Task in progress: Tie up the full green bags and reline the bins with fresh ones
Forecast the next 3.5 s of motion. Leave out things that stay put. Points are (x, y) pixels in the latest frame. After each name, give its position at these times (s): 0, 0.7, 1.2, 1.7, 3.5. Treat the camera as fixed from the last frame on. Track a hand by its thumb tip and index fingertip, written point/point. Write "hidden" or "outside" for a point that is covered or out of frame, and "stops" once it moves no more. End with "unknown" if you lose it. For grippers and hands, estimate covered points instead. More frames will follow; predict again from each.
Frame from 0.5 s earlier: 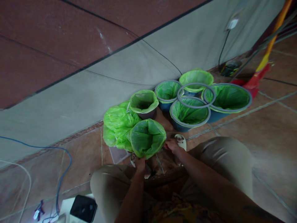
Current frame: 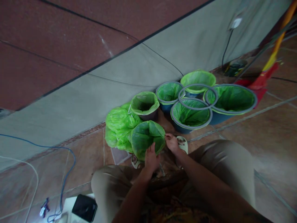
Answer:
small bin with green liner: (148, 139) (147, 140) (152, 137) (152, 135) (156, 132)
left hand: (156, 155)/(154, 146) (143, 144)/(143, 140) (154, 153)/(155, 149) (147, 151)/(148, 152) (144, 143)/(146, 144)

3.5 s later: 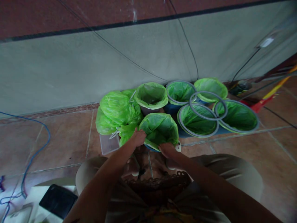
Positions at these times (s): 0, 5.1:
small bin with green liner: (159, 131) (153, 141)
left hand: (143, 139)/(144, 140) (143, 135)/(140, 127)

